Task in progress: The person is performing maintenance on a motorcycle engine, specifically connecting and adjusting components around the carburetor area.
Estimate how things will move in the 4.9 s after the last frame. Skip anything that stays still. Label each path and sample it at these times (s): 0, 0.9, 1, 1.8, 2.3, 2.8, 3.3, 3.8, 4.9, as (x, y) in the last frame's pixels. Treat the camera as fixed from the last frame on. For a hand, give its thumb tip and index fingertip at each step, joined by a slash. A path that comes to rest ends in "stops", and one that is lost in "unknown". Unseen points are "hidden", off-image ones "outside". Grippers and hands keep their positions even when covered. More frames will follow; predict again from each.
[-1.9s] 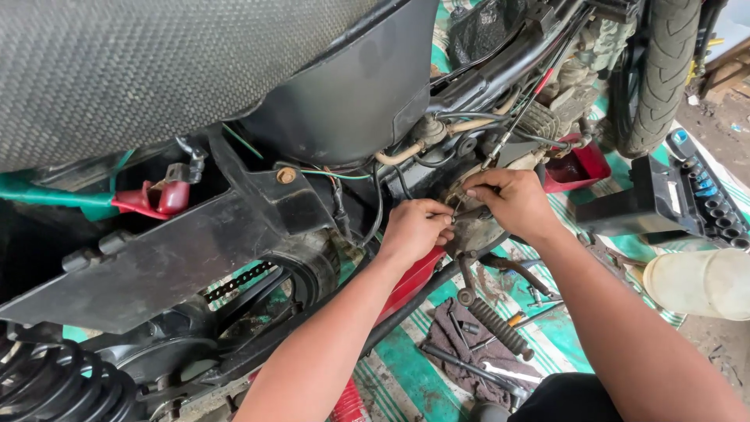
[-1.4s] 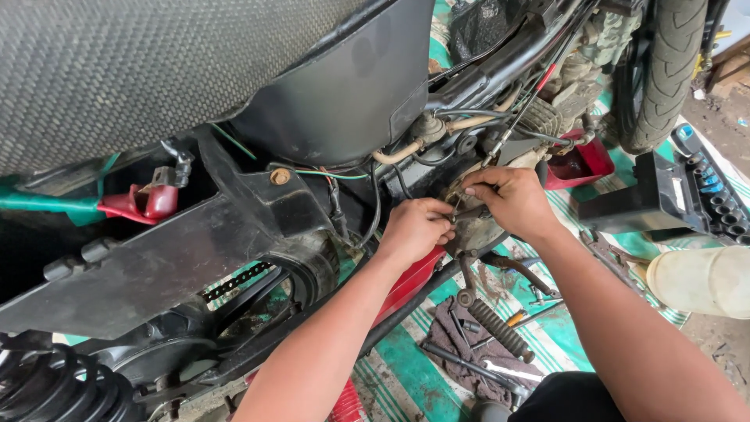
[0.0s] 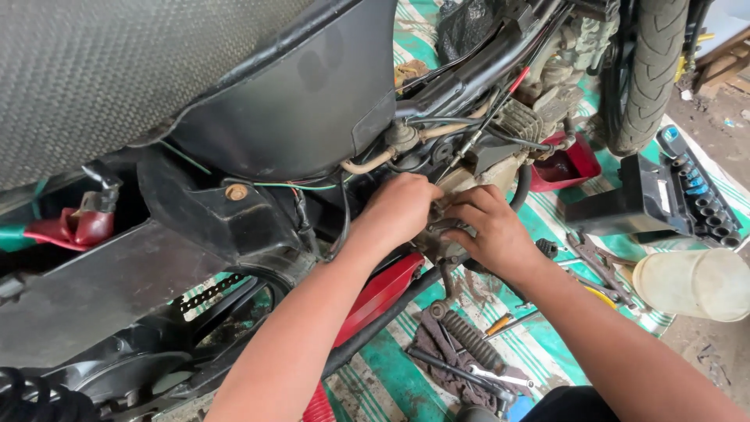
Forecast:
black clutch cable with red sleeve and metal adjuster: (471, 141) (466, 140) (467, 139) (465, 140) (466, 136) (500, 120) (498, 111) (496, 119) (483, 115)
left hand: (421, 198)/(438, 202) (424, 201)/(415, 213) (425, 201)/(417, 213) (426, 198)/(420, 206) (425, 214)/(438, 193) (452, 230)/(446, 210) (477, 280)/(477, 258) (446, 254)/(438, 249) (442, 210)/(447, 241)
right hand: (441, 233)/(445, 216) (438, 227)/(451, 212) (436, 228)/(448, 208) (438, 229)/(454, 216) (466, 202)/(466, 188) (452, 194)/(461, 183) (443, 189)/(458, 188) (451, 188)/(442, 192) (436, 199)/(432, 196)

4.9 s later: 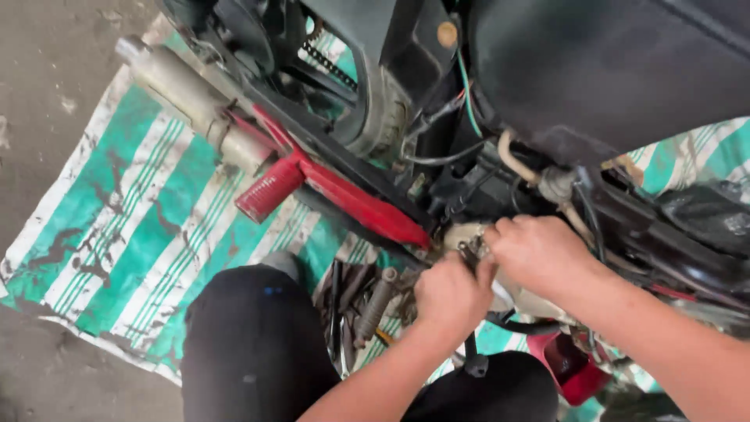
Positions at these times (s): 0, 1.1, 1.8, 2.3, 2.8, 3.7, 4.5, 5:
black clutch cable with red sleeve and metal adjuster: (621, 275) (605, 267) (574, 265) (567, 266) (570, 268) (571, 271) (576, 274) (563, 271)
small metal clutch lever arm: (469, 254) (484, 262) (490, 259) (494, 262) (492, 263) (492, 266) (480, 265) (477, 267)
left hand: (491, 260)/(459, 274) (425, 185)/(455, 176) (445, 188)/(476, 185) (436, 207)/(477, 186) (441, 208)/(476, 188) (462, 200)/(477, 196) (478, 240)/(472, 240) (473, 240)/(467, 242)
right hand: (501, 250)/(502, 246) (511, 248)/(504, 247) (507, 258)/(492, 245) (500, 260)/(489, 246) (503, 255)/(488, 244) (508, 257)/(492, 245) (554, 283)/(543, 277) (597, 280)/(587, 279)

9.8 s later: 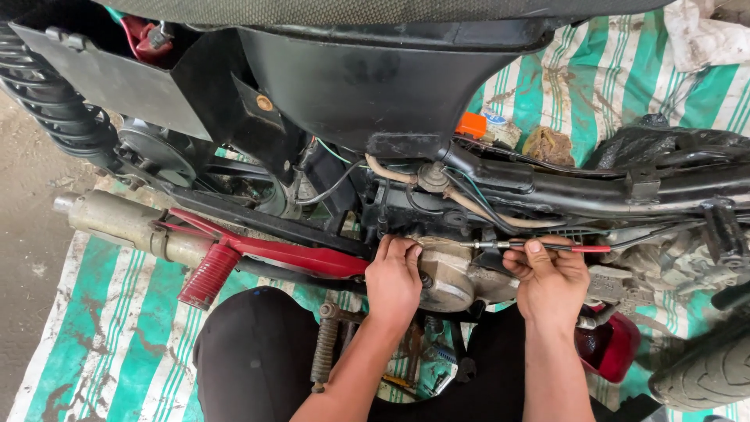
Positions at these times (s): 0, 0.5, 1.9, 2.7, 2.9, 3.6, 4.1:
left hand: (414, 245)/(413, 248) (423, 248)/(417, 252) (401, 244)/(412, 241) (401, 240)/(411, 241) (401, 246)/(411, 249) (399, 248)/(412, 249) (346, 233)/(370, 218)
right hand: (535, 240)/(536, 243) (540, 237)/(541, 239) (537, 231)/(540, 234) (496, 356)/(497, 364) (509, 408)/(509, 362) (443, 271)/(428, 254) (436, 240)/(431, 239)

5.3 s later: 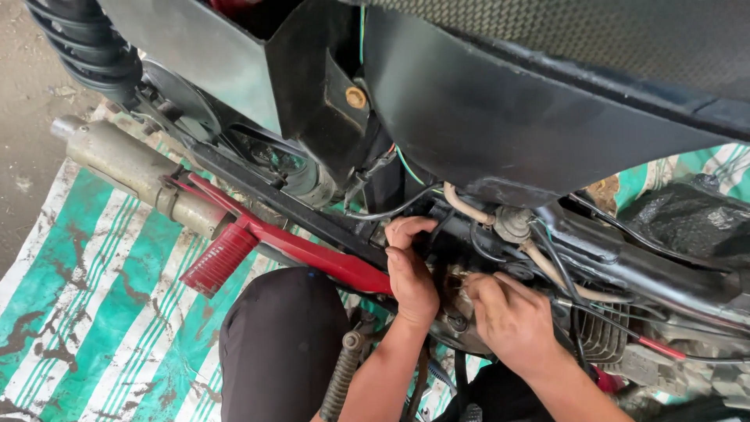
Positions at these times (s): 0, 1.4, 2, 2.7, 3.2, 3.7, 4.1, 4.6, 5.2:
left hand: (389, 251)/(435, 225) (390, 257)/(426, 227) (390, 268)/(420, 229) (384, 266)/(418, 228) (387, 266)/(418, 232) (387, 263)/(419, 231) (416, 272)/(435, 227) (415, 264)/(438, 231) (411, 264)/(437, 233)
right hand: (490, 285)/(476, 295) (472, 286)/(474, 285) (477, 290)/(476, 283) (476, 290)/(473, 286) (473, 290)/(474, 285) (470, 292)/(473, 285) (470, 291)/(471, 283) stops

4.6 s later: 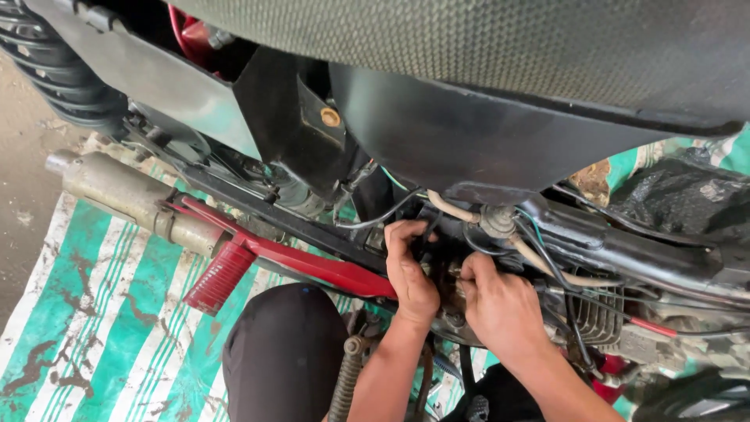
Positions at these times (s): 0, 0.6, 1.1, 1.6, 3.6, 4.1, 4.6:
black clutch cable with red sleeve and metal adjuster: (554, 290) (555, 292) (548, 289) (548, 292) (525, 288) stops
small metal clutch lever arm: (449, 302) (449, 304) (447, 315) (454, 303) (432, 313) stops
left hand: (404, 263)/(426, 228) (400, 263)/(425, 231) (393, 269)/(424, 238) (414, 251)/(427, 231) unknown

